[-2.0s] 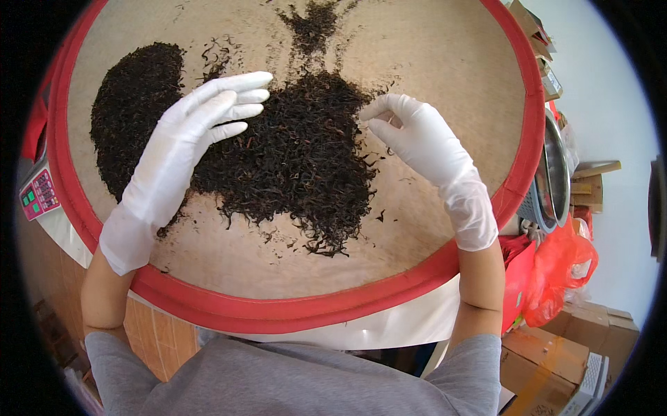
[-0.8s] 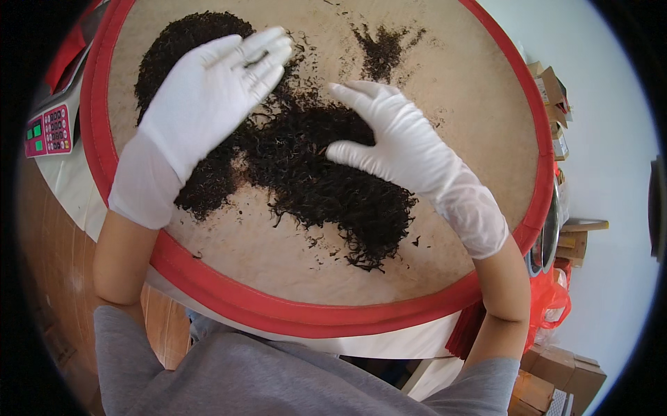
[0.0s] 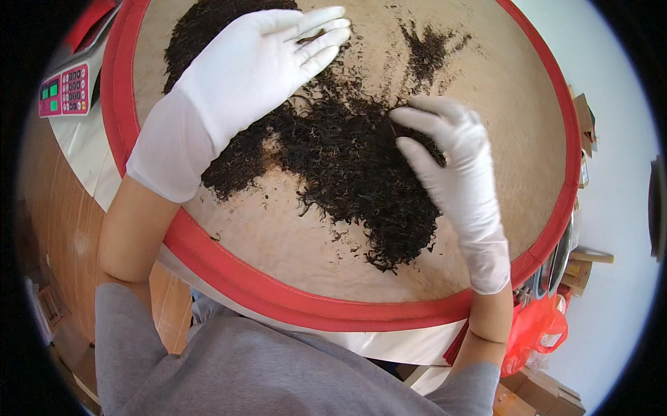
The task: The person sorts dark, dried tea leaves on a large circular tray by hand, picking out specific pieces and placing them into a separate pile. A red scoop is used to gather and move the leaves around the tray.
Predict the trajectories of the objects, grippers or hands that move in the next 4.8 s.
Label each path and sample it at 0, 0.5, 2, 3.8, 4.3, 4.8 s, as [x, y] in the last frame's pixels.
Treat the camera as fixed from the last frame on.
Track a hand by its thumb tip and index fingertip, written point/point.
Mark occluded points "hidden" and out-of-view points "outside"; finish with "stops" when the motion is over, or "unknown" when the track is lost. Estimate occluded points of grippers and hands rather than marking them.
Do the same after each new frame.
small bunch of coarse tea leaves and stems: [311, 37] [303, 29] hidden [276, 35] [281, 45] [300, 65]
left hand: [292, 15]/[329, 16] [283, 13]/[323, 7] [350, 78]/[367, 117] [249, 14]/[295, 6] [262, 21]/[307, 16] [287, 29]/[331, 37]
right hand: [403, 145]/[403, 118] [290, 158]/[290, 146] [386, 90]/[394, 113] [297, 139]/[291, 117] [354, 98]/[348, 95] [401, 105]/[398, 105]

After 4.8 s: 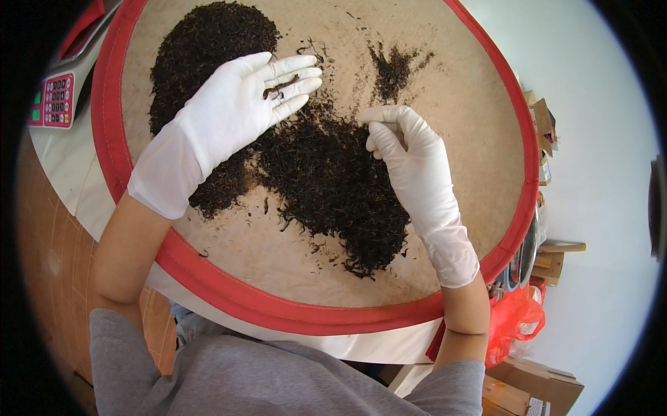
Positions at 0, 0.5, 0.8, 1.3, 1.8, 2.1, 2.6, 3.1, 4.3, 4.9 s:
small bunch of coarse tea leaves and stems: [279, 88] [279, 94] [278, 98] [279, 98] [311, 137] [318, 143] [258, 66] [260, 74] [269, 90] [275, 102]
loose heap of dark dried tea leaves: [336, 187] [336, 187] [336, 187] [336, 187] [336, 187] [336, 187] [369, 177] [356, 199] stops
left hand: [270, 55]/[308, 62] [270, 60]/[308, 68] [273, 64]/[308, 71] [274, 64]/[309, 75] [311, 92]/[346, 118] [315, 96]/[349, 117] [251, 41]/[286, 38] [256, 49]/[285, 49] [267, 63]/[294, 66] [275, 73]/[301, 79]
right hand: [372, 126]/[368, 126] [357, 137]/[345, 124] [353, 140]/[349, 131] [371, 133]/[366, 122] [374, 124]/[361, 104] [357, 131]/[326, 112] [291, 187]/[278, 151] [423, 167]/[410, 147] [336, 170]/[334, 150] [385, 126]/[355, 125]

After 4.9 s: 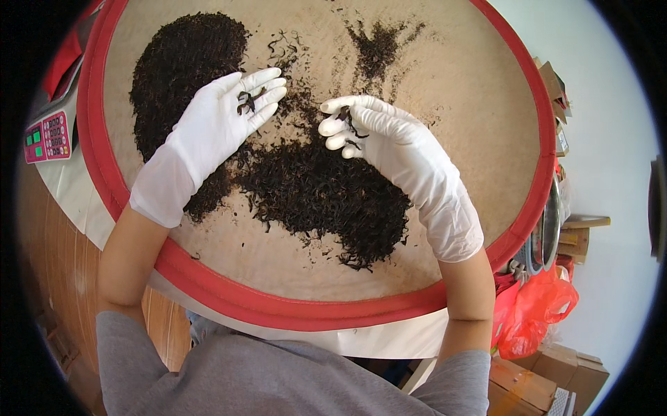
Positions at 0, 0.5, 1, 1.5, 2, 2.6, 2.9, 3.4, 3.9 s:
small bunch of coarse tea leaves and stems: [249, 101] [261, 108] [294, 136] [253, 97] [253, 93] [251, 101] [293, 138] [293, 135] [281, 117]
loose heap of dark dried tea leaves: [331, 187] [331, 187] [331, 187] [338, 191] [346, 187] stops
left hand: [243, 73]/[273, 74] [254, 75]/[293, 84] [290, 98]/[334, 117] [245, 69]/[281, 70] [247, 68]/[280, 68] [246, 72]/[280, 74] [288, 91]/[336, 117] [287, 94]/[332, 114] [273, 81]/[316, 93]
right hand: [355, 104]/[326, 110] [358, 118]/[358, 112] [378, 105]/[373, 94] [348, 156]/[333, 128] [417, 159]/[410, 148] [385, 178]/[388, 169] [385, 144]/[376, 151] [371, 164]/[368, 150] [344, 182]/[344, 170]

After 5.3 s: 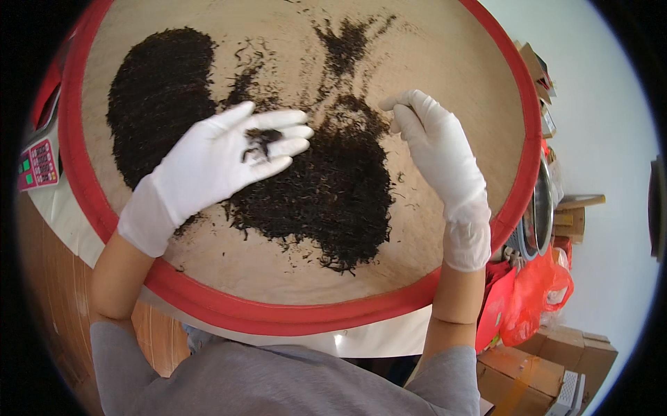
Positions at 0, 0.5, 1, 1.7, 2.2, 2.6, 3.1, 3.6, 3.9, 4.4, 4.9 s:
small bunch of coarse tea leaves and stems: [261, 142] [237, 123] [240, 123] [235, 117] [235, 116] [235, 118] [234, 115] [236, 117] [235, 117] [239, 119] [274, 157]
left hand: [252, 100]/[297, 116] [229, 92]/[266, 91] [230, 92]/[270, 95] [227, 86]/[266, 88] [226, 86]/[265, 86] [227, 86]/[264, 86] [225, 85]/[264, 84] [227, 86]/[265, 87] [226, 86]/[265, 88] [230, 88]/[270, 92] [258, 112]/[297, 122]
right hand: [396, 114]/[386, 110] [340, 147]/[351, 141] [373, 126]/[355, 120] [392, 180]/[388, 141] [352, 203]/[342, 145] [363, 185]/[357, 165] [350, 173]/[347, 162] [367, 112]/[325, 131] [360, 118]/[319, 122] [350, 140]/[334, 124] [312, 153]/[297, 125]

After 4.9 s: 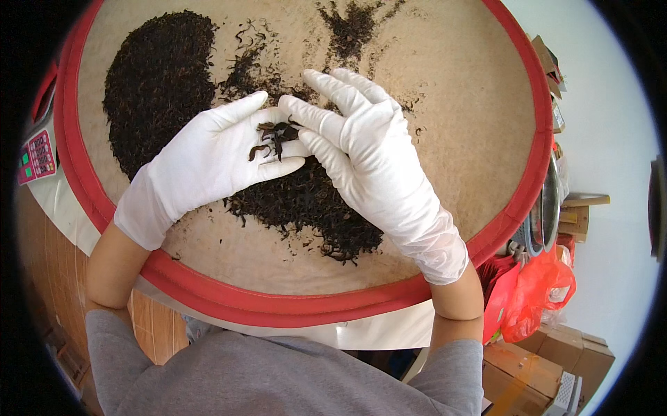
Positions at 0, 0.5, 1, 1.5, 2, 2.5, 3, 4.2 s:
small bunch of coarse tea leaves and stems: [274, 138] [274, 133] [255, 112] [255, 114] [278, 145] [252, 110] [248, 107] [243, 86]
left hand: [257, 92]/[299, 102] [263, 87]/[313, 105] [242, 73]/[293, 83] [245, 75]/[296, 86] [269, 93]/[319, 119] [241, 70]/[288, 80] [236, 70]/[284, 78] [234, 52]/[284, 54]
right hand: [314, 135]/[298, 104] [351, 133]/[350, 118] [342, 185]/[343, 170] [352, 144]/[351, 141] [351, 114]/[344, 109] [329, 171]/[321, 159] [393, 124]/[383, 118] [358, 221]/[355, 209]

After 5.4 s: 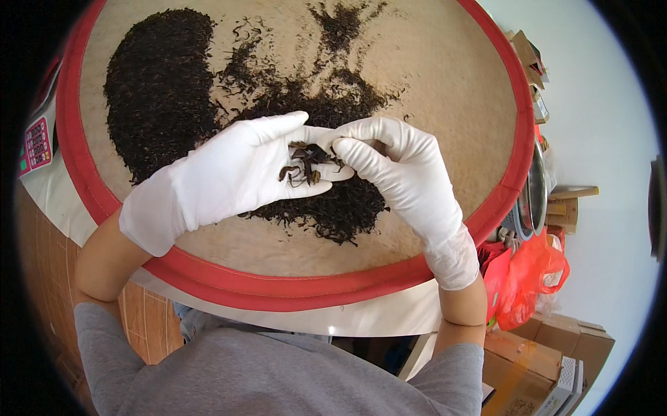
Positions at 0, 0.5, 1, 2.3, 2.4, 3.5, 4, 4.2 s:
small bunch of coarse tea leaves and stems: [304, 162] [281, 134] [298, 156] [232, 61] [232, 61] [235, 72] [237, 77] [238, 79]
loose heap of dark dried tea leaves: [318, 192] [318, 192] [318, 192] [280, 157] [280, 152] [292, 150] stops
left hand: [304, 107]/[343, 139] [278, 84]/[326, 109] [291, 104]/[332, 129] [217, 27]/[273, 25] [222, 26]/[274, 26] [221, 36]/[272, 40] [226, 40]/[277, 44] [229, 41]/[278, 47]
right hand: [338, 144]/[330, 140] [356, 134]/[353, 130] [339, 138]/[318, 120] [326, 205]/[291, 137] [334, 187]/[299, 134] [312, 213]/[339, 209] [351, 167]/[344, 174] [364, 150]/[351, 151]

